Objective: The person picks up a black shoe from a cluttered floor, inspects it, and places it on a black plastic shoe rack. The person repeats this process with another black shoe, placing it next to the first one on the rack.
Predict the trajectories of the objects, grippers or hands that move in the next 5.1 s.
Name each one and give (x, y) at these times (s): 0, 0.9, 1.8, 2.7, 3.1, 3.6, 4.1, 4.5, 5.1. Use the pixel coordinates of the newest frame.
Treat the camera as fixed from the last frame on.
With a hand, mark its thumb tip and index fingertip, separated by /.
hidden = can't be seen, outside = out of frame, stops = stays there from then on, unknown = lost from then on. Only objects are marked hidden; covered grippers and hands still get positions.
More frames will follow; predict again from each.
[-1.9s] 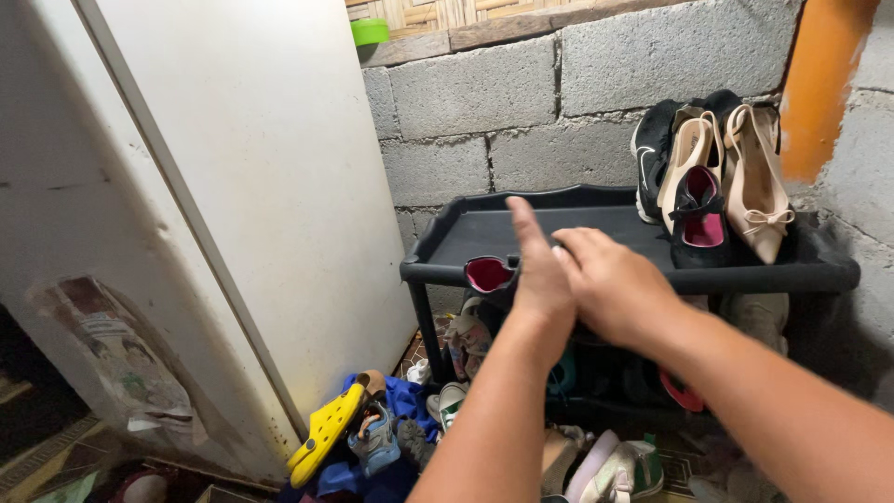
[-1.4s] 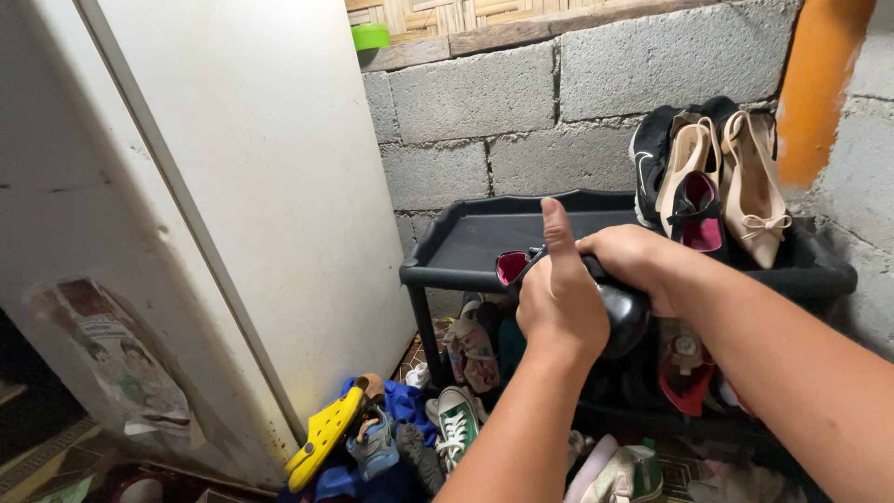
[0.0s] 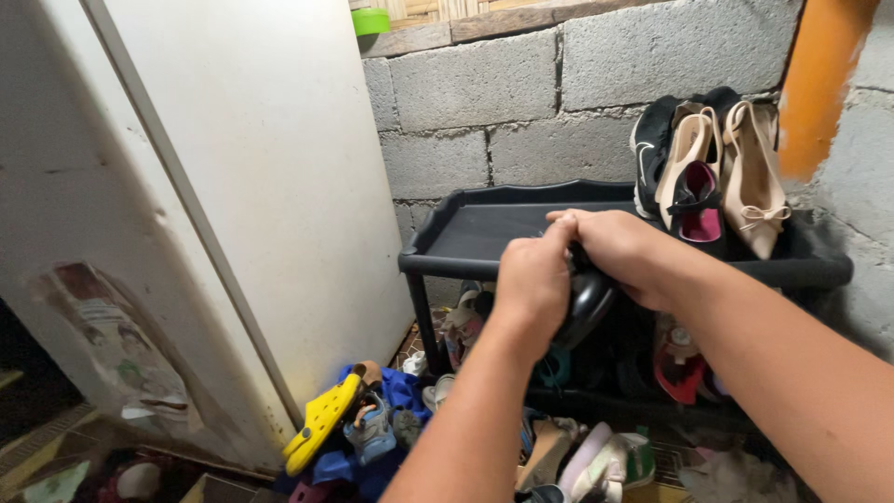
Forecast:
black strap shoe with pink lining: (580, 296) (568, 287) (566, 296) (546, 241) (524, 224) (566, 256) (509, 278) (498, 281) (528, 269)
small black cloth: hidden hidden (627, 255) (583, 250) (516, 259) (621, 208) (618, 219) (592, 237) (608, 223)
left hand: (567, 217)/(578, 261) (556, 197)/(572, 261) (557, 244)/(579, 259) (488, 199)/(520, 205) (512, 229)/(531, 230) (537, 187)/(568, 213) (530, 175)/(564, 197) (523, 177)/(534, 209) (502, 217)/(508, 250)
right hand: (565, 220)/(544, 231) (563, 206)/(557, 231) (609, 221)/(561, 224) (591, 217)/(559, 219) (522, 237)/(540, 169) (615, 179)/(618, 191) (589, 211)/(616, 224) (559, 247)/(583, 221) (599, 215)/(617, 215)

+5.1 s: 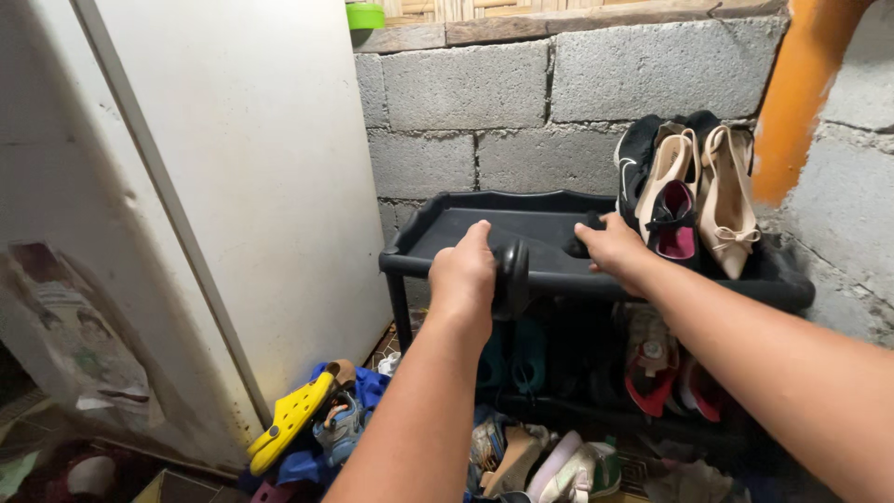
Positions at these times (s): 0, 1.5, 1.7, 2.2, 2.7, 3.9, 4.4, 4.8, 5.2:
black strap shoe with pink lining: (506, 277) (539, 319) (530, 324) (511, 321) (502, 324) (493, 382) (464, 378) (492, 363) (522, 360)
small black cloth: (585, 235) hidden hidden hidden (568, 270) stops
left hand: (482, 224)/(487, 257) (552, 280)/(533, 260) (537, 273)/(510, 259) (523, 247)/(508, 239) (506, 229)/(492, 229) (474, 294)/(463, 304) (460, 253)/(463, 263) (470, 241)/(483, 256) (489, 260)/(493, 283)
right hand: (578, 227)/(595, 227) (571, 244)/(543, 259) (560, 249)/(532, 261) (540, 262)/(546, 269) (515, 294)/(532, 286) (515, 299)/(526, 302) (505, 340)/(490, 322) (500, 313)/(495, 306) (518, 277)/(508, 288)

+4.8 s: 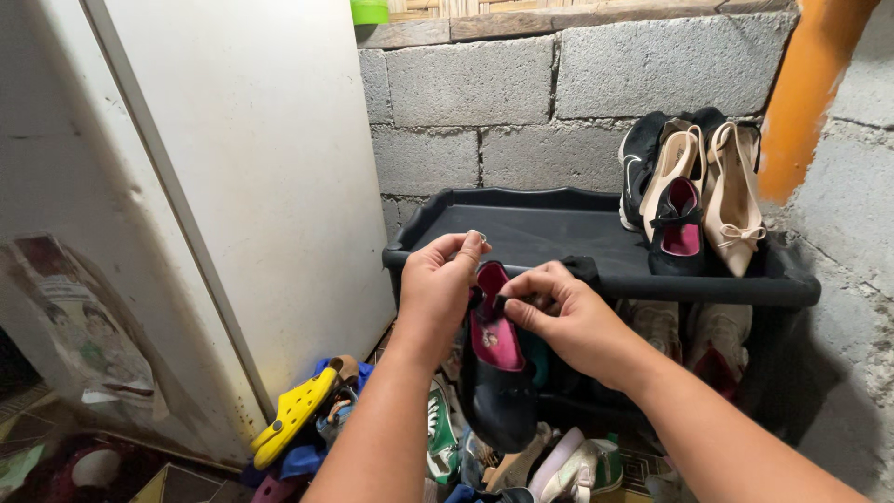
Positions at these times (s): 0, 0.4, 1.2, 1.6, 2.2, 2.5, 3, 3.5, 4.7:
black strap shoe with pink lining: (499, 359) (530, 357) (536, 358) (531, 355) (542, 354) (526, 352) (529, 344) (538, 337) (544, 322)
left hand: (478, 237)/(491, 252) (498, 256)/(501, 279) (512, 267)/(501, 267) (523, 275)/(524, 260) (543, 279)/(531, 261) (533, 283)/(518, 263) (530, 280)/(513, 260) (525, 259)/(510, 245) (546, 267)/(531, 280)
right hand: (508, 310)/(502, 303) (527, 273)/(516, 285) (535, 272)/(535, 272) (540, 267)/(537, 267) (530, 265)/(534, 254) (526, 261)/(534, 276) (544, 233)/(541, 253) (545, 262)/(530, 276) (582, 245)/(557, 257)

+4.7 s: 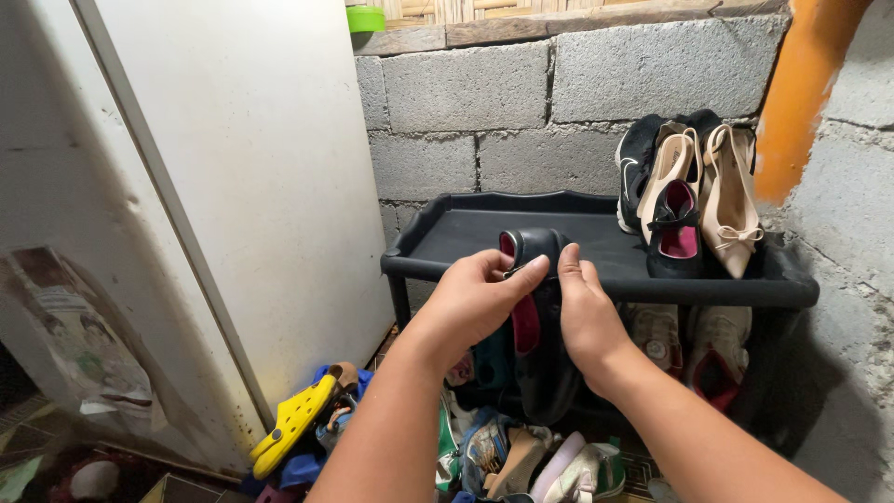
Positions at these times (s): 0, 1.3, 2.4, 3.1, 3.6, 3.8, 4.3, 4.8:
black strap shoe with pink lining: (539, 324) (530, 307) (539, 290) (672, 219) (761, 210) (738, 215) (719, 221) (728, 223)
left hand: (540, 269)/(526, 282) (502, 244)/(500, 258) (506, 239)/(510, 243) (702, 221)/(692, 196) (664, 266)/(662, 252) (675, 287)/(664, 257) (685, 288)/(658, 253) (692, 287)/(666, 248)
right hand: (575, 247)/(552, 259) (562, 240)/(537, 263) (554, 272)/(527, 279) (667, 257)/(677, 243) (765, 223)/(777, 206) (755, 222)/(764, 209) (732, 223)/(753, 215) (766, 234)/(794, 242)

